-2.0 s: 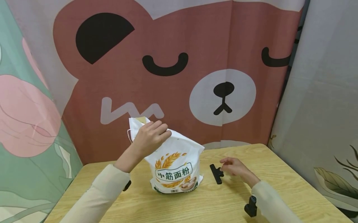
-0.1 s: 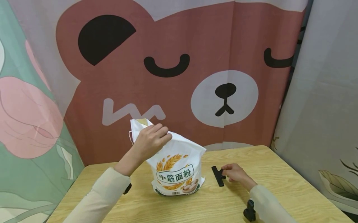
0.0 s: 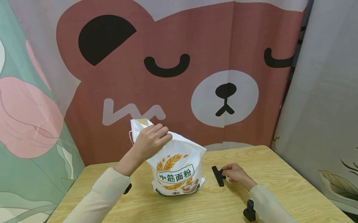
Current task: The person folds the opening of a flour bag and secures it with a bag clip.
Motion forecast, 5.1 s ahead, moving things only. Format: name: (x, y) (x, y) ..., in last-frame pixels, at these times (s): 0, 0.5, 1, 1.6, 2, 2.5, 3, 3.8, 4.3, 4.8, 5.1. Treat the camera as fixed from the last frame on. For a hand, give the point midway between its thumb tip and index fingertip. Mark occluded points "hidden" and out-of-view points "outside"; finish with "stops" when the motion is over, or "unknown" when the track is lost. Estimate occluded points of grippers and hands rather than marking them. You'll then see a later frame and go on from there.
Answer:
black bag clip: (219, 175) (219, 176) (219, 177) (219, 177) (219, 177) (219, 178) (217, 176) (218, 172) (219, 170) stops
right hand: (225, 171) (225, 174) (225, 175) (223, 171) (222, 172) (222, 174) (221, 172) (223, 168) (224, 167) stops

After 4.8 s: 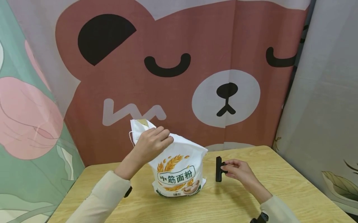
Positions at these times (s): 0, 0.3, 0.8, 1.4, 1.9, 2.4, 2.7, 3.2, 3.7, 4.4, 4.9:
black bag clip: (219, 169) (220, 169) (220, 169) (221, 168) (222, 167) (223, 164) (223, 164) (223, 163) (222, 161) (222, 160) (221, 158)
right hand: (225, 166) (225, 165) (226, 165) (227, 164) (227, 163) (228, 161) (229, 161) (230, 160) (229, 158) stops

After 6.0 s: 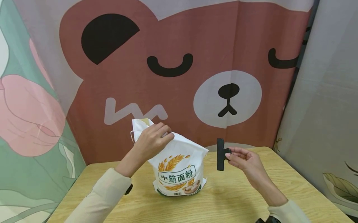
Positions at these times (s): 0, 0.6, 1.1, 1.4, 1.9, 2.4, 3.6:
black bag clip: (222, 154) (219, 153) (217, 150) (216, 149) (216, 148) (215, 148) (212, 144)
right hand: (229, 153) (227, 152) (225, 150) (225, 149) (224, 148) (224, 146) (219, 145)

